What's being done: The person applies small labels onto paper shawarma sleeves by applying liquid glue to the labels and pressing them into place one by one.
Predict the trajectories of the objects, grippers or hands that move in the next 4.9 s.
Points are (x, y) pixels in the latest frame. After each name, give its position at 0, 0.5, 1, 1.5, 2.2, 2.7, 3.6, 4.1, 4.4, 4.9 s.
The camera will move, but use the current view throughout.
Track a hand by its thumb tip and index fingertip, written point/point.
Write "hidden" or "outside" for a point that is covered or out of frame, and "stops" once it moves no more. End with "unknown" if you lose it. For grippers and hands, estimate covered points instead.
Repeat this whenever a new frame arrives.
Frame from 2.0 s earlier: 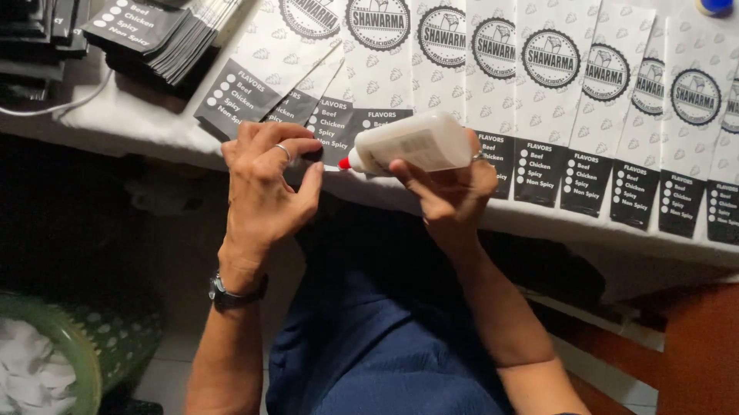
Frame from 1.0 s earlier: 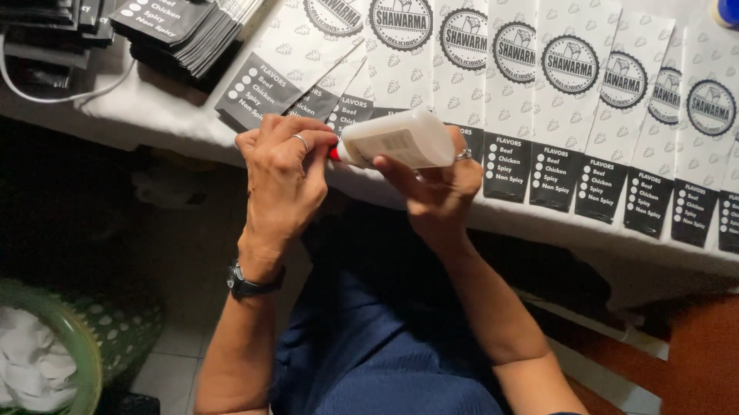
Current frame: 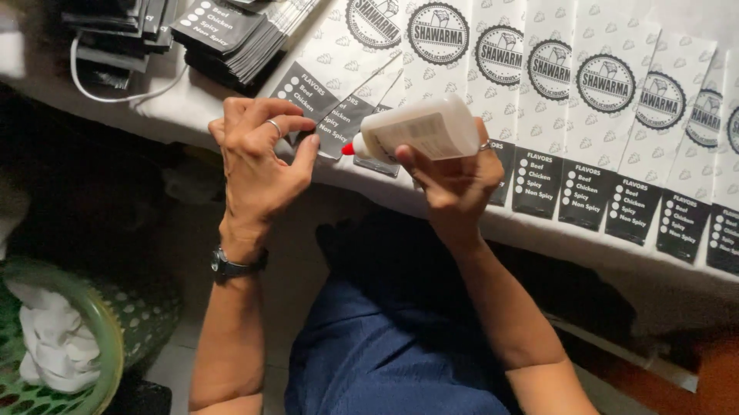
white glue bottle with red tip: (418, 131) (363, 110) (415, 124) (380, 123) (367, 122) (408, 117) (334, 98) (309, 83) (348, 96) (355, 95)
left hand: (316, 139)/(311, 132) (307, 160)/(309, 129) (313, 156)/(310, 128) (309, 143)/(308, 126) (295, 145)/(308, 127) (269, 109)/(271, 105) (254, 126)/(254, 104) (252, 127)/(251, 96) (239, 134)/(248, 96) (259, 121)/(250, 102)
right hand: (402, 152)/(432, 128) (348, 135)/(373, 109) (396, 145)/(423, 120) (366, 142)/(395, 119) (352, 146)/(378, 123) (377, 140)/(416, 118) (305, 119)/(328, 86) (280, 110)/(298, 93) (316, 122)/(342, 96) (324, 120)/(351, 95)

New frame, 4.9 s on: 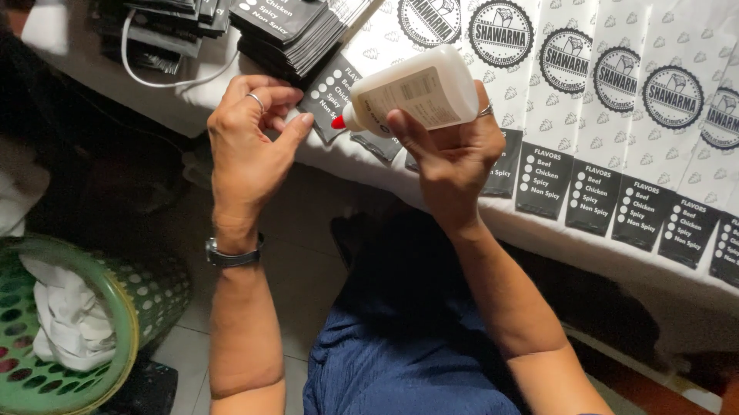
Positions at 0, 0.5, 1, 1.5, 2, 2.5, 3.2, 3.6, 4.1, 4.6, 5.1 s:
white glue bottle with red tip: (412, 95) (391, 101) (369, 83) (501, 75) (626, 20) outside stops
left hand: (309, 115)/(301, 95) (293, 103)/(300, 98) (285, 100)/(297, 96) (285, 102)/(297, 93) (339, 190)/(329, 173) (701, 290)/(727, 280) outside outside outside outside outside
right hand: (392, 122)/(421, 97) (370, 127)/(393, 108) (347, 111)/(367, 103) (549, 85)/(528, 66) outside outside outside outside outside outside outside

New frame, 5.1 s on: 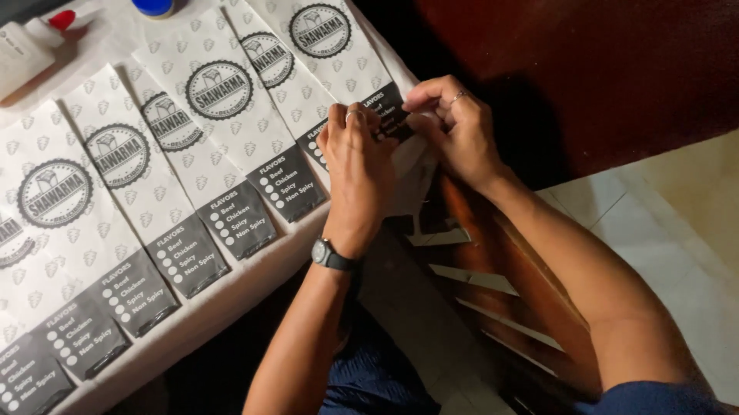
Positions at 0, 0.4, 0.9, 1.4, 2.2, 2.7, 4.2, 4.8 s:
left hand: (392, 145)/(378, 124) (373, 159)/(382, 126) (359, 187)/(352, 171) (351, 186)/(345, 181) (347, 179)/(340, 184) (338, 186)/(325, 168) (296, 222)/(285, 211) (297, 214)/(288, 221)
right hand: (410, 114)/(413, 103) (405, 116)/(410, 105) (371, 167)/(357, 148) (370, 167)/(361, 162) (369, 161)/(365, 164) (357, 158)/(360, 142) (311, 211)/(298, 203) (310, 197)/(322, 197)

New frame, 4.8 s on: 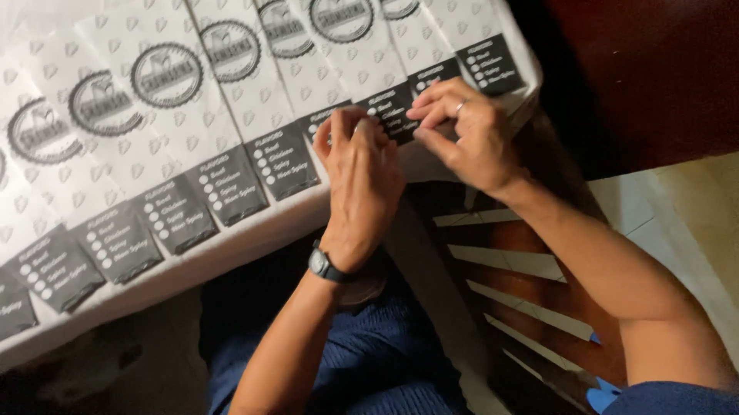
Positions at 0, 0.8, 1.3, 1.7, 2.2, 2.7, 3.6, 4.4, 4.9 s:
left hand: (389, 145)/(381, 149) (396, 135)/(386, 129) (382, 153)/(391, 143) (330, 180)/(325, 163) (342, 172)/(336, 162) (322, 177)/(324, 173) (335, 172)/(323, 159) (345, 165)/(344, 147) (357, 170)/(355, 146)
right hand: (410, 127)/(423, 129) (403, 124)/(405, 116) (414, 113)/(403, 105) (355, 164)/(341, 148) (352, 168)/(343, 155) (354, 165)/(353, 162) (341, 144)/(353, 143) (340, 139)/(346, 145) (341, 130)/(337, 147)

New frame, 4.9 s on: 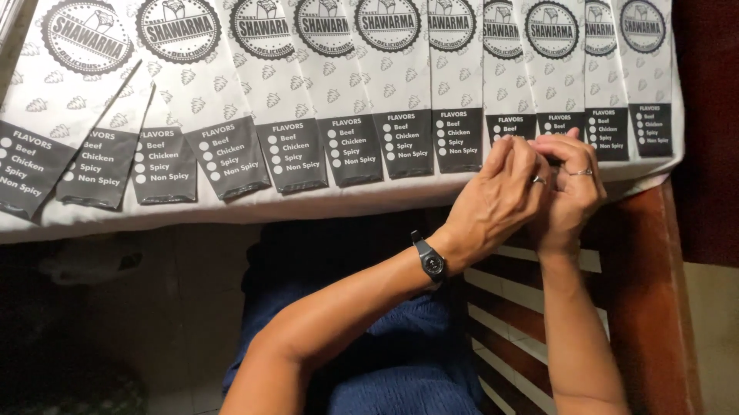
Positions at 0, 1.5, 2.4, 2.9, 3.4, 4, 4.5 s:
left hand: (528, 175)/(538, 153) (517, 168)/(529, 152) (462, 174)/(460, 153) (463, 175)/(467, 161) (442, 173)/(452, 171) (445, 164)/(445, 150) (450, 157)/(446, 156)
right hand: (550, 136)/(535, 149) (540, 141)/(537, 139) (482, 172)/(482, 154) (483, 175)/(484, 161) (490, 165)/(486, 165) (468, 152)/(492, 139) (486, 147)/(486, 147)

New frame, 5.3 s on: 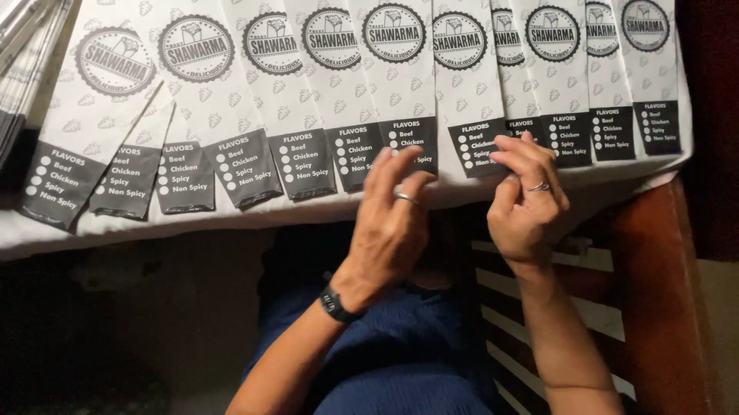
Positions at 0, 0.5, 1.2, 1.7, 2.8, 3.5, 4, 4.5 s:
left hand: (422, 187)/(429, 179) (410, 184)/(409, 168) (402, 174)/(398, 172) (375, 186)/(388, 168) (348, 191)/(346, 175) (357, 183)/(346, 189) (345, 185)/(339, 176) (343, 176)/(345, 171)
right hand: (515, 158)/(492, 152) (435, 184)/(428, 168) (434, 168)/(437, 174) (431, 169)/(433, 159) (369, 193)/(364, 178) (371, 180)/(382, 185) (370, 175)/(376, 168) (370, 178)/(370, 166)

